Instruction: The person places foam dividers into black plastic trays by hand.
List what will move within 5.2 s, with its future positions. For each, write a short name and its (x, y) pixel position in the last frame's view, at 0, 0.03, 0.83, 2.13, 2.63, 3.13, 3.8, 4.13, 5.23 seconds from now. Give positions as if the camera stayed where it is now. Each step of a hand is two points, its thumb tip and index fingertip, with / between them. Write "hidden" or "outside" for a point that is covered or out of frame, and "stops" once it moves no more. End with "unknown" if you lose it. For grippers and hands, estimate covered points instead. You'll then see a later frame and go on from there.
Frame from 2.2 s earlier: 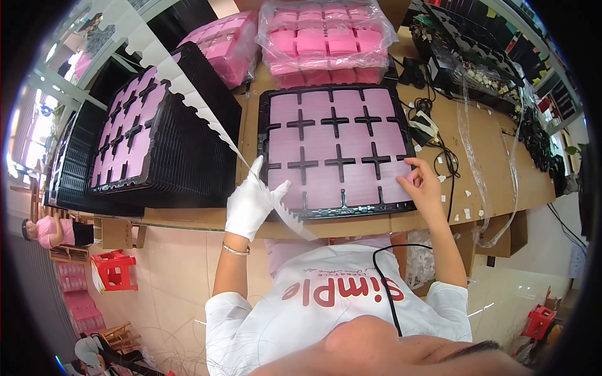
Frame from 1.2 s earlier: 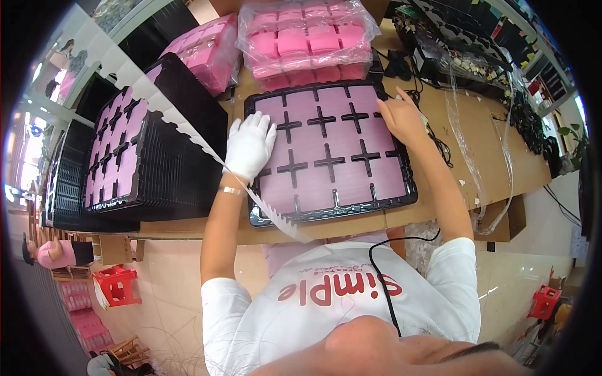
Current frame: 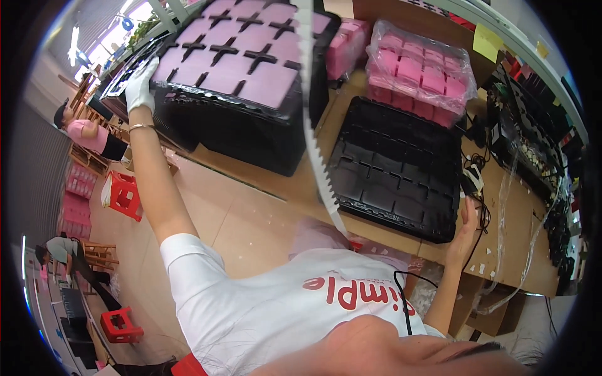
long strip of white adhesive tabs: (307, 103) (307, 103) (307, 103) (319, 130) (313, 127) (294, 132) (307, 128) (314, 124) (333, 134)
left hand: (158, 60)/(158, 59) (158, 64)/(158, 62) (319, 163)/(313, 135) (349, 155)/(347, 158) (348, 156)/(347, 158) (338, 156)/(335, 163) (325, 175)/(321, 178) (329, 176)/(325, 183) (367, 163)/(365, 162)
right hand: (469, 227)/(471, 201) (468, 225)/(469, 200) (418, 199)/(418, 185) (370, 117)/(372, 115) (370, 118)/(373, 116) (361, 154)/(359, 155) (348, 185)/(351, 182) (347, 185)/(352, 181) (372, 183)/(376, 180)

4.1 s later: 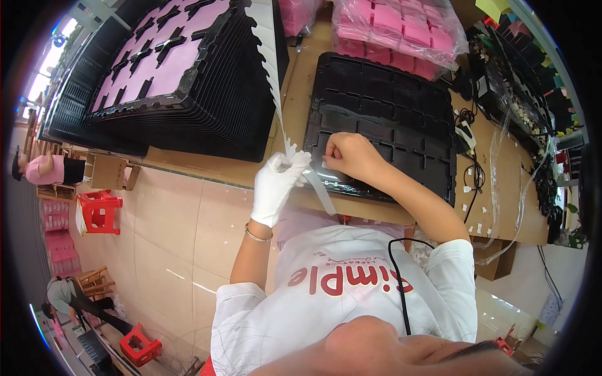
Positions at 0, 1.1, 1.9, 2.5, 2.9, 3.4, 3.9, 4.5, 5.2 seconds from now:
long strip of white adhesive tabs: (276, 94) (312, 100) (280, 80) (276, 73) (346, 91) (325, 92) (303, 83) (315, 65) (275, 74)
small white adhesive tab: hidden (354, 148) (427, 100) (444, 112) hidden hidden hidden hidden hidden
small white adhesive tab: hidden hidden hidden hidden (381, 167) (431, 186) (429, 185) hidden hidden
left hand: (306, 156)/(301, 163) (350, 134)/(347, 132) (333, 130)/(330, 130) (343, 138)/(335, 134) (378, 156)/(372, 152) (360, 164)/(354, 154) (341, 153)/(334, 144) (346, 156)/(335, 158) (313, 178)/(303, 178)
right hand: (327, 159)/(333, 153) (360, 158)/(364, 154) (429, 98)/(434, 100) (446, 110)/(444, 109) (383, 173)/(384, 167) (430, 187)/(432, 184) (432, 183)/(437, 183) (461, 191)/(462, 192) (467, 271)/(467, 275)

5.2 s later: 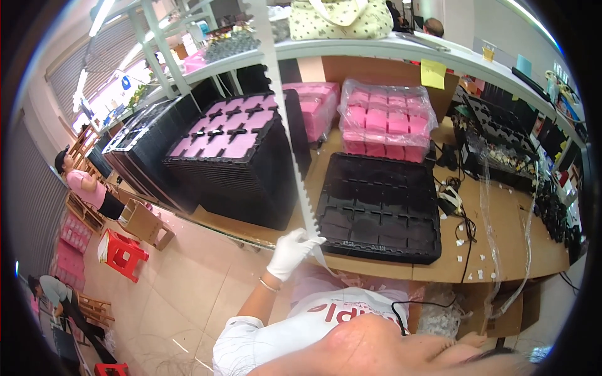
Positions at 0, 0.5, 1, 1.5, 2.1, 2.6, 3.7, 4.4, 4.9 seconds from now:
pink foam divider sheet: hidden (381, 108) (381, 113) (381, 114) (383, 115) (383, 111) (379, 204) stops
long strip of white adhesive tabs: (293, 160) (301, 159) (286, 158) (284, 146) stops
left hand: (320, 240)/(314, 242) (330, 245)/(324, 237) (246, 203)/(288, 200) (363, 138)/(358, 135) (377, 150)/(371, 148) (346, 116)/(363, 126) (333, 223)/(317, 209) (354, 178)/(350, 164) (346, 195)/(348, 182)
right hand: (486, 327)/(487, 330) (420, 156)/(418, 148) (398, 135)/(397, 130) (393, 129)/(393, 122) (394, 123)/(400, 123) (414, 101)/(420, 93) (425, 228)/(436, 217) (409, 181)/(409, 171) (420, 193)/(420, 187)

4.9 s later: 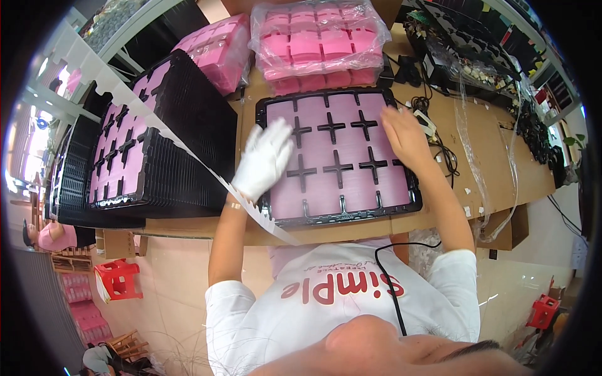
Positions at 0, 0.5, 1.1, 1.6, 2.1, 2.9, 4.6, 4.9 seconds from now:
black plastic tray: (335, 155) (331, 156) (139, 118) (119, 147) stops
pink foam divider sheet: (335, 151) (331, 151) (138, 113) (117, 145) stops
long strip of white adhesive tabs: (179, 143) (179, 143) (179, 143) (179, 143) (179, 143) (234, 151) (210, 152) (215, 160)
small white adhesive tab: hidden hidden hidden hidden hidden (283, 198) (286, 164) hidden
left hand: (288, 152)/(288, 134) (263, 203)/(246, 190) (66, 176)/(64, 166) (108, 175)/(100, 157) (151, 177)/(143, 154) (269, 189)/(269, 191) (248, 175)/(249, 178) (256, 179)/(253, 171)
right hand: (384, 129)/(381, 119) (420, 184)/(414, 157) (436, 189)/(429, 153) (418, 184)/(413, 155) (402, 191)/(393, 163) (291, 204)/(291, 199) (279, 153)/(273, 154) (270, 189)/(272, 185)

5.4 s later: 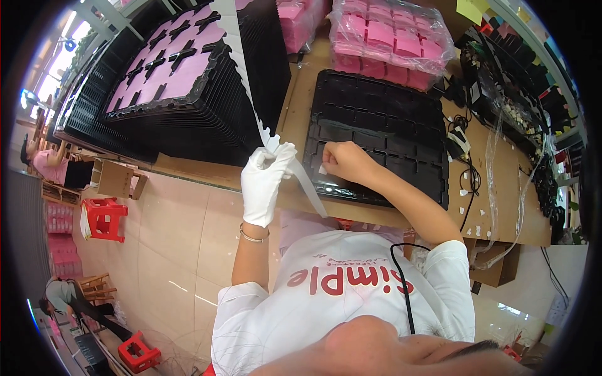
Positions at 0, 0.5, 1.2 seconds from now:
long strip of white adhesive tabs: (254, 108) (253, 109) (283, 92)
left hand: (290, 150)/(282, 160) (291, 149)/(281, 160) (331, 135)/(327, 131)
right hand: (325, 166)/(328, 163) (325, 165)/(329, 161) (340, 153)/(341, 147)

